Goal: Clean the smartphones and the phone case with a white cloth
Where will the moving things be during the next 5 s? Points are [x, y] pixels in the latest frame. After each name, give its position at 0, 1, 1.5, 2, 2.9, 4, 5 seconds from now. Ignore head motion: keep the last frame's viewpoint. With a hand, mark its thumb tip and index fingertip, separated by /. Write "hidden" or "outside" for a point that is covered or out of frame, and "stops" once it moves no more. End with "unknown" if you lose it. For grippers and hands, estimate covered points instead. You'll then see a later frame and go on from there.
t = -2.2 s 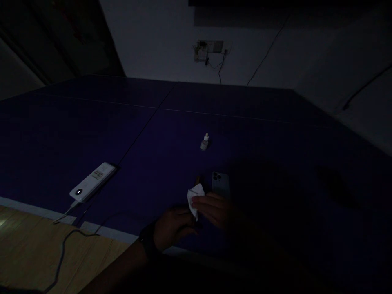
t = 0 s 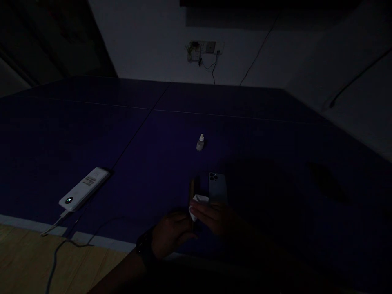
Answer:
white cloth: [198, 205] [198, 220] [194, 206] [192, 213] [192, 197] [191, 189] [196, 190]
patterned phone case: [193, 196] [193, 200] [193, 196] [190, 199] [193, 216] [189, 210] [191, 208]
left hand: [199, 239]/[196, 232] [198, 238]/[195, 233] [200, 242]/[196, 235] [196, 229]/[193, 231] [192, 224]/[194, 233] [193, 224]/[192, 235] [191, 234]/[189, 240]
right hand: [201, 222]/[189, 216] [205, 227]/[186, 224] [203, 216]/[187, 213] [199, 222]/[184, 213] [196, 208]/[183, 202] [197, 201]/[183, 196] [200, 194]/[189, 186]

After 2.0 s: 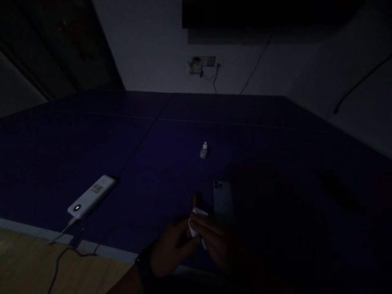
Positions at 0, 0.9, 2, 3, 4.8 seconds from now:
white cloth: [197, 223] [196, 206] [196, 198] [201, 198] [202, 225]
patterned phone case: [194, 207] [198, 226] [194, 220] [196, 217] hidden
left hand: [201, 240]/[199, 242] [197, 234]/[200, 244] [198, 235]/[197, 247] [196, 245]/[195, 252] unknown
right hand: [204, 233]/[188, 222] [201, 217]/[187, 211] [202, 210]/[187, 204] [205, 202]/[194, 195] [202, 252]/[189, 243]

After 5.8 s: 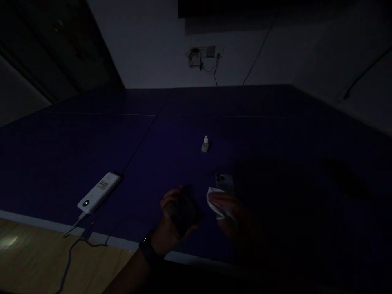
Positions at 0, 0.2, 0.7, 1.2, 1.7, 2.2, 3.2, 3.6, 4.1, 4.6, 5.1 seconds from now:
white cloth: [217, 202] [210, 206] [195, 202] [175, 203] [175, 205] [149, 208] [264, 191] [278, 176] [277, 179] [276, 179] [267, 178]
patterned phone case: [182, 212] [175, 208] [167, 205] [164, 207] [165, 206] [170, 204] [172, 178] stops
blue-gray smartphone: [225, 188] [225, 188] [225, 188] [225, 188] [225, 188] [225, 188] [225, 188] [226, 192] [234, 189] [226, 191] [229, 195]
left hand: [195, 224]/[178, 197] [182, 220]/[165, 192] [161, 226]/[152, 193] [156, 225]/[152, 199] [156, 225]/[153, 200] [155, 222]/[153, 199] [179, 187]/[158, 183] [240, 195]/[218, 186] [236, 182]/[231, 189] [228, 182]/[223, 180] [226, 214]/[223, 183]
right hand: [219, 222]/[210, 206] [210, 212]/[206, 204] [197, 213]/[189, 210] [183, 218]/[169, 210] [187, 217]/[171, 208] [155, 219]/[144, 209] [268, 194]/[262, 185] [280, 179]/[275, 177] [284, 177]/[273, 173] [282, 178]/[272, 174] [269, 179]/[261, 179]

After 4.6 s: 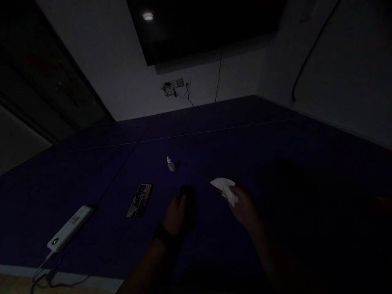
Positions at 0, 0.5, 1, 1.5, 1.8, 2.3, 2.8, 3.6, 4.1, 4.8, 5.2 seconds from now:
white cloth: [225, 189] [221, 189] [198, 189] [197, 211] [199, 189] [202, 197] [197, 209] [196, 195] [196, 203] [196, 223] [187, 217]
left hand: [187, 198]/[187, 196] [188, 231]/[183, 200] [187, 240]/[182, 188] stops
right hand: [229, 186]/[223, 184] [220, 189]/[218, 190] [205, 198]/[193, 190] [205, 217]/[189, 212] [206, 202]/[192, 191] [209, 201]/[199, 197] [202, 215]/[190, 211] [202, 207]/[190, 201] [200, 217]/[191, 209] [198, 232]/[190, 228] [189, 227]/[182, 224]

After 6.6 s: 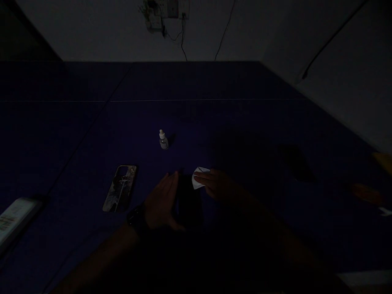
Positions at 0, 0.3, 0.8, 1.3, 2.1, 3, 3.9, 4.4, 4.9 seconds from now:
white cloth: [200, 177] [194, 183] [199, 177] [197, 188] [212, 179] [201, 185] [194, 195] [204, 186] [194, 197]
blue-gray smartphone: [190, 201] [190, 202] [190, 201] [191, 201] [185, 187] [185, 187] [183, 189] stops
left hand: [187, 233]/[179, 174] [186, 231]/[179, 173] [186, 231]/[179, 172] [187, 230]/[180, 173] [177, 206]/[173, 176] [179, 202]/[177, 178] stops
right hand: [205, 189]/[192, 183] [202, 194]/[188, 187] [206, 191]/[190, 185] [206, 196]/[189, 190] [220, 183]/[208, 179] [203, 189]/[199, 192] [198, 194]/[196, 197] [200, 189]/[199, 194] [199, 195]/[198, 199]

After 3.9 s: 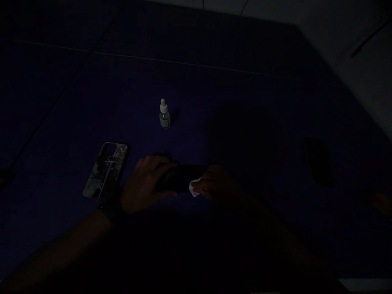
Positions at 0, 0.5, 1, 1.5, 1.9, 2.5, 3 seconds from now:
white cloth: [195, 187] [209, 178] [196, 189] [209, 180] [229, 166] [204, 178] [193, 172]
right hand: [201, 187]/[197, 188] [204, 181]/[202, 185] [203, 188]/[199, 191] [203, 183]/[201, 185] [224, 168]/[222, 170] [201, 177]/[198, 178] [196, 175]/[195, 175]

